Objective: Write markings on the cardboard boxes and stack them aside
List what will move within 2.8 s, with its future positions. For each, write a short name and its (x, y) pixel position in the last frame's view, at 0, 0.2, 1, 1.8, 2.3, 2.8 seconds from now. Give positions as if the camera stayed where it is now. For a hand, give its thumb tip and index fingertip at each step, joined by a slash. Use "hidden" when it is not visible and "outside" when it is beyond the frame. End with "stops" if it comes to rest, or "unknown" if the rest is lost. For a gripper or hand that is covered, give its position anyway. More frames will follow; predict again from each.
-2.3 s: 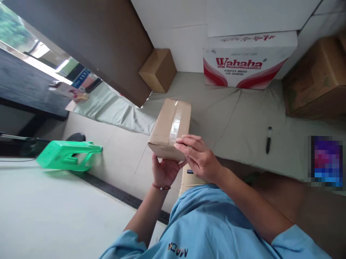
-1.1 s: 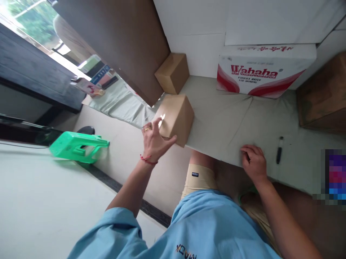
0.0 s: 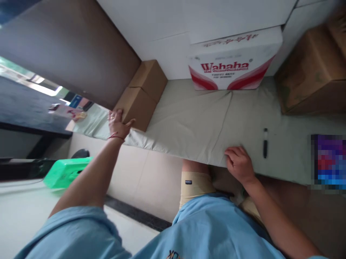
plain taped cardboard box: (135, 109) (134, 110) (127, 111) stops
green-printed coconut cardboard box: (338, 30) (338, 30) outside (276, 99) (199, 134) (208, 131)

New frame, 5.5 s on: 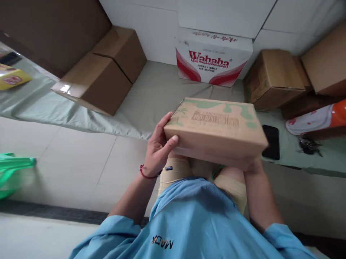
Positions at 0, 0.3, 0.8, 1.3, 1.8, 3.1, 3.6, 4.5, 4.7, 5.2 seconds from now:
green-printed coconut cardboard box: (216, 132) (217, 134) (202, 118) (205, 133) (211, 130) (169, 124) (188, 127) (207, 142) stops
black and clear marker pen: (236, 128) (236, 128) (236, 128) (236, 128) (236, 128) (236, 128) (236, 128) (236, 128) (236, 128) (257, 122)
left hand: (178, 137)/(172, 114) (170, 129)/(174, 120) (175, 124)/(185, 129) (195, 154)/(204, 154) (196, 143)/(196, 139) (186, 143)/(196, 148) (183, 144)/(183, 139) (172, 144)/(174, 150) (173, 143)/(169, 137) (229, 138)/(232, 127)
right hand: (249, 138)/(236, 140) (253, 136)/(245, 135) (252, 92)/(238, 90) (190, 113)/(189, 112) (242, 136)/(232, 132) (248, 152)/(240, 155) (236, 151)/(229, 145) (245, 138)/(235, 134) (242, 130)/(241, 133) (248, 123)/(251, 130)

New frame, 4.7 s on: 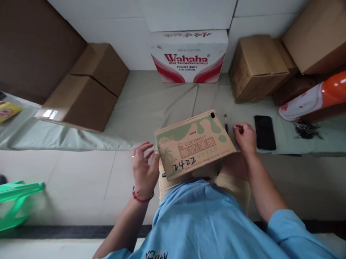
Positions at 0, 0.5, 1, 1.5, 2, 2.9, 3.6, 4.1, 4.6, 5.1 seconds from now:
black and clear marker pen: (226, 124) (244, 114) (234, 104) (231, 105) (231, 105) (231, 105) (237, 104) (233, 105) (234, 105) (236, 104)
left hand: (157, 151)/(153, 146) (214, 137)/(217, 125) (212, 136)/(215, 123) (212, 136)/(214, 122) (212, 136)/(215, 122) (212, 136)/(214, 122) (212, 136)/(217, 124) stops
right hand: (232, 125)/(233, 128) (236, 117)/(240, 123) (216, 107)/(215, 112) (218, 107)/(217, 113) (216, 106)/(215, 112) (216, 108)/(217, 114) (224, 107)/(224, 114) (222, 108)/(221, 114) (223, 108)/(221, 114) (225, 105)/(223, 110)

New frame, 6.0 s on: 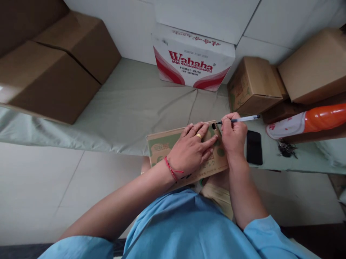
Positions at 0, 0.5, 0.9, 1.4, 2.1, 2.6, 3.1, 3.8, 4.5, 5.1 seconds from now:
green-printed coconut cardboard box: (188, 153) (188, 154) (188, 154) (188, 153) (188, 153) (189, 153) (189, 153) (188, 153) (189, 152) (196, 151)
black and clear marker pen: (238, 119) (238, 121) (238, 121) (236, 123) (221, 122) (221, 123) (224, 123) (221, 121) (241, 138) (241, 136)
left hand: (212, 150)/(217, 137) (211, 150)/(217, 137) (211, 149)/(217, 137) (212, 149)/(217, 137) (212, 149)/(217, 137) (212, 149)/(217, 137) (212, 149)/(218, 137) (212, 149)/(217, 137) (211, 150)/(215, 138) (207, 158)/(206, 143)
right hand: (225, 118)/(223, 123) (226, 118)/(223, 123) (227, 120)/(224, 125) (228, 120)/(226, 126) (227, 119)/(224, 124) (226, 119)/(224, 124) (227, 119)/(224, 124) (219, 117)/(218, 122) (238, 140)/(234, 134) (263, 156)/(266, 152)

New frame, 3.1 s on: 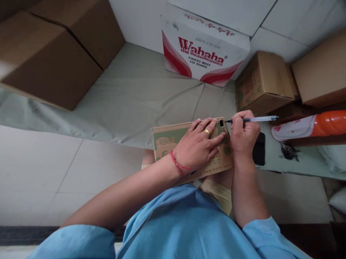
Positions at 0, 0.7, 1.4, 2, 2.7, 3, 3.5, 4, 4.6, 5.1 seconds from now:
green-printed coconut cardboard box: (194, 149) (193, 149) (194, 148) (203, 148) (197, 148) (197, 147) (197, 147) (193, 148) (192, 147) (197, 147)
black and clear marker pen: (252, 119) (245, 117) (244, 137) (237, 133) stops
black smartphone: (259, 149) (259, 149) (259, 149) (259, 149) (259, 146) (259, 146) (269, 150) (256, 149) (256, 151) (261, 152)
left hand: (219, 147)/(224, 135) (218, 147)/(224, 135) (217, 147)/(222, 135) (214, 156)/(213, 140) (217, 140)/(218, 129) (217, 139)/(218, 129) (216, 139)/(218, 129) (215, 141)/(218, 130) (213, 141)/(216, 131) (216, 141)/(218, 129)
right hand: (237, 116)/(233, 122) (229, 114)/(226, 120) (242, 139)/(238, 133) (265, 157)/(269, 153) (247, 150)/(261, 153) (247, 151)/(259, 151) (233, 161)/(262, 142) (218, 156)/(254, 143) (218, 158)/(254, 145) (248, 156)/(264, 154)

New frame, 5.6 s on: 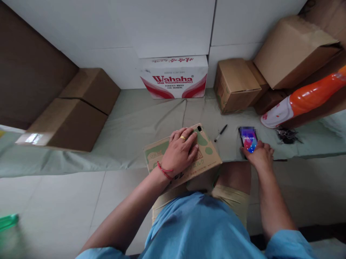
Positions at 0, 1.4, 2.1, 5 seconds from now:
green-printed coconut cardboard box: (183, 155) (138, 154) (190, 156) (117, 88)
left hand: (196, 145)/(198, 135) (158, 190)/(105, 172) (193, 197)/(198, 200) (124, 89)/(91, 76)
right hand: (243, 147)/(257, 141) (196, 160)/(194, 157) (217, 146)/(214, 138) (214, 147)/(209, 146)

